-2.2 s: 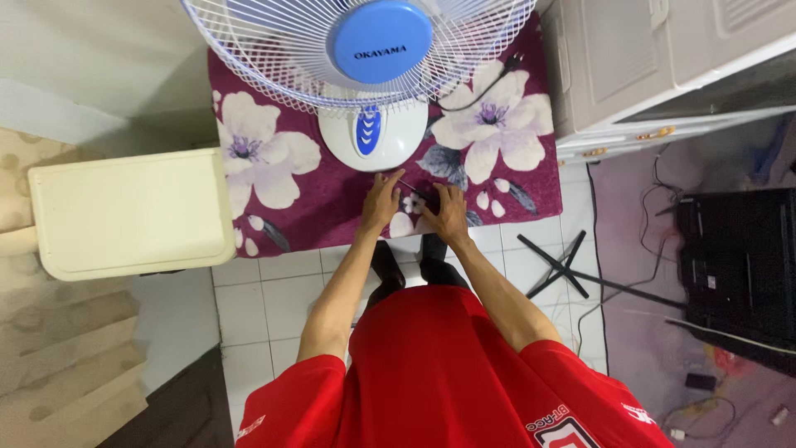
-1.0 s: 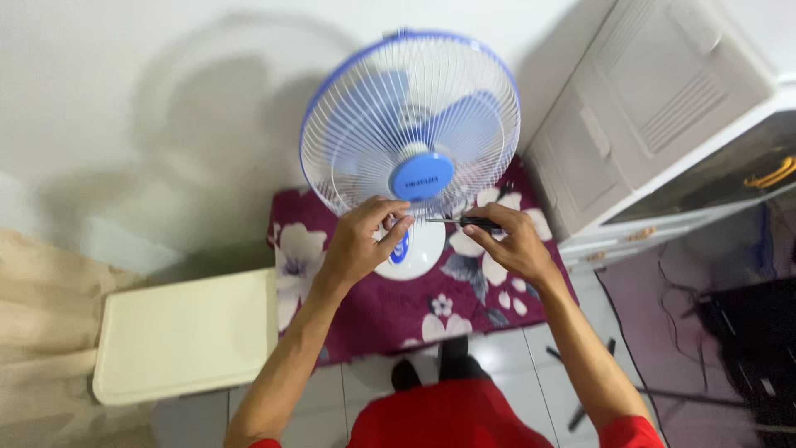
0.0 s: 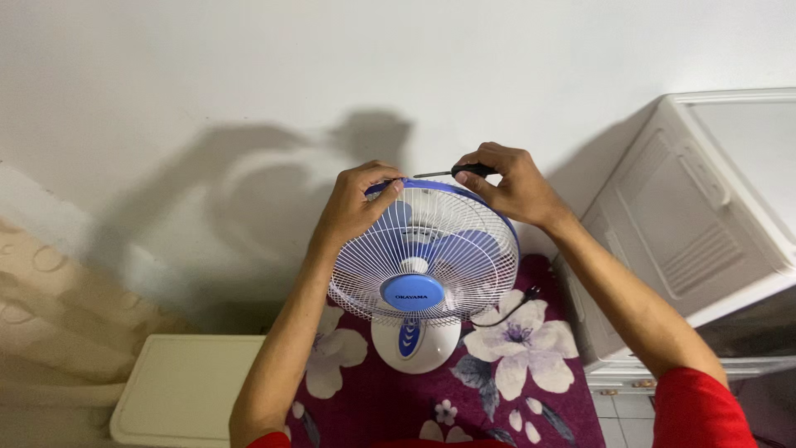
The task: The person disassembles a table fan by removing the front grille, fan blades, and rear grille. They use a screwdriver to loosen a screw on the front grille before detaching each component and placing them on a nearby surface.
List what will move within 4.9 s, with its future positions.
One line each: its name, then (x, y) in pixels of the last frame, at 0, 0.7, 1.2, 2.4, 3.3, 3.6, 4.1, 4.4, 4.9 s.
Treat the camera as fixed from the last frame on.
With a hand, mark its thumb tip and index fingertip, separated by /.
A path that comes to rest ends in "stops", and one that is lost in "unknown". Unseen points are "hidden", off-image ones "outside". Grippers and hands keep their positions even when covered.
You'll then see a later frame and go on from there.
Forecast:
right hand: (457, 180)/(457, 170) (455, 185)/(455, 180) (457, 187)/(464, 196) (450, 195)/(454, 175) (454, 182)/(459, 185) (449, 198)/(461, 190) (461, 182)/(473, 192) (447, 193)/(452, 175) (456, 188)/(459, 187)

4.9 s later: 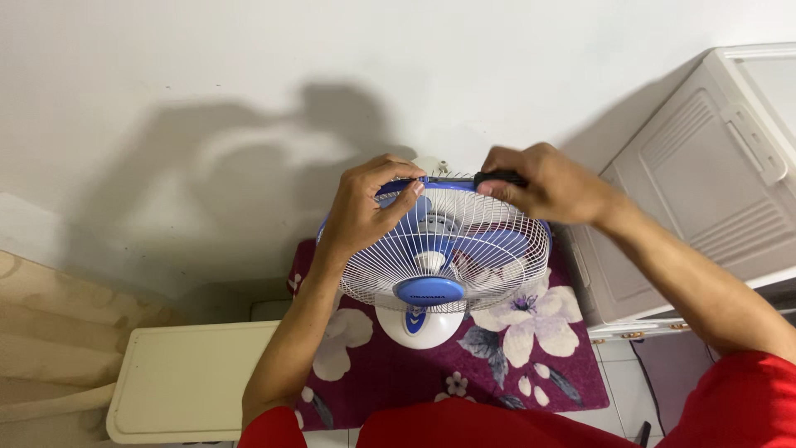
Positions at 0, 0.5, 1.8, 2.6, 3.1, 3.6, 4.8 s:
right hand: (486, 193)/(487, 189) (486, 184)/(489, 187) (482, 178)/(489, 185) (478, 194)/(488, 178) (478, 193)/(490, 176) (482, 191)/(494, 175) (485, 183)/(497, 177)

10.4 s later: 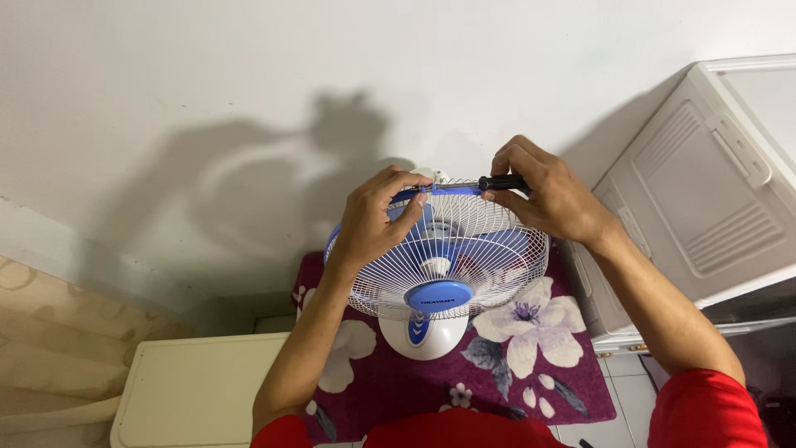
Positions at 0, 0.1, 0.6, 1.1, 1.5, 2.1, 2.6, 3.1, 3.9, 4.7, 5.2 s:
black-handled screwdriver: (483, 183) (483, 185) (483, 185) (482, 185) (482, 185) (482, 185) (482, 187) (481, 186) (480, 187) (482, 188) (508, 231)
right hand: (486, 196)/(499, 179) (483, 203)/(493, 182) (484, 202)/(494, 174) (489, 188)/(495, 185) (484, 203)/(496, 183) (485, 189)/(494, 187) (487, 185)/(500, 192) (485, 189)/(493, 184) (487, 188)/(490, 192) (482, 203)/(496, 187) (481, 231)/(497, 193)

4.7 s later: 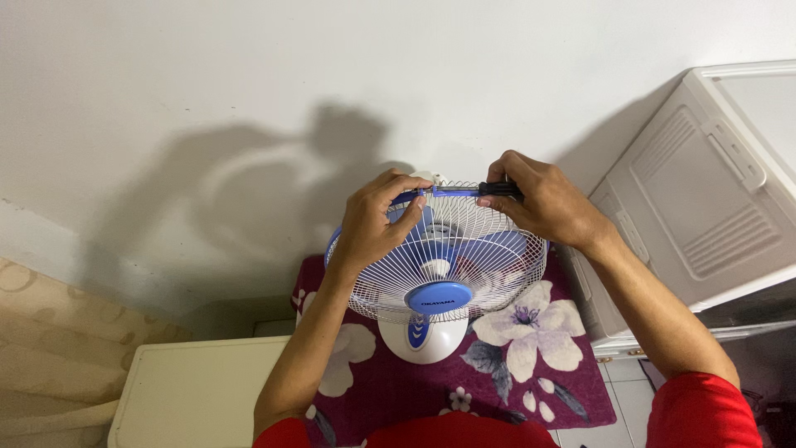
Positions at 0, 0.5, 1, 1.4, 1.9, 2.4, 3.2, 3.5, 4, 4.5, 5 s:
black-handled screwdriver: (483, 189) (509, 232) (505, 254) (534, 282) (510, 386) outside (442, 400) (440, 393) stops
left hand: (426, 200)/(429, 185) (424, 192)/(425, 179) (424, 212)/(409, 194) (426, 286)/(405, 257) (499, 398)/(500, 386) outside (427, 406)/(425, 399) (425, 399)/(423, 392) (412, 402)/(401, 384) (423, 352)/(384, 326) (428, 309)/(375, 265)
right hand: (483, 204)/(497, 188) (482, 232)/(498, 194) (480, 240)/(497, 204) (505, 266)/(539, 230) (507, 389)/(517, 363) outside (454, 405)/(454, 391) (452, 398)/(453, 385) (484, 396)/(485, 381) (536, 358)/(550, 337) (512, 297)/(542, 250)

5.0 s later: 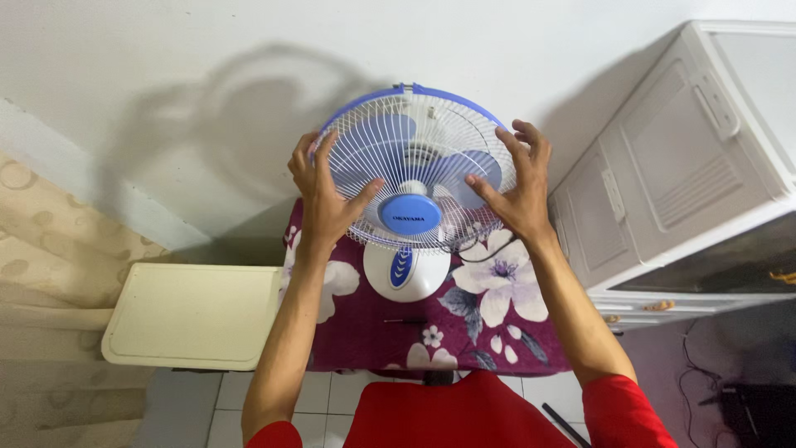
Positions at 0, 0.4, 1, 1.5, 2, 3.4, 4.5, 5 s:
white wire front grille with blue hub: (410, 204) (413, 208) (420, 219) (422, 215) (422, 214) (423, 241) (363, 340) (298, 317)
left hand: (384, 185)/(336, 135) (391, 174)/(351, 120) (393, 200)/(362, 155) (399, 184)/(358, 123) (406, 179)/(375, 113) (404, 200)/(364, 174) (287, 404)/(277, 408) (247, 444)/(190, 444)
right hand: (465, 180)/(495, 130) (443, 175)/(475, 119) (431, 185)/(472, 132) (435, 184)/(475, 135) (442, 187)/(477, 142) (493, 187)/(508, 168) (439, 350)/(428, 333) (350, 365)/(363, 328)

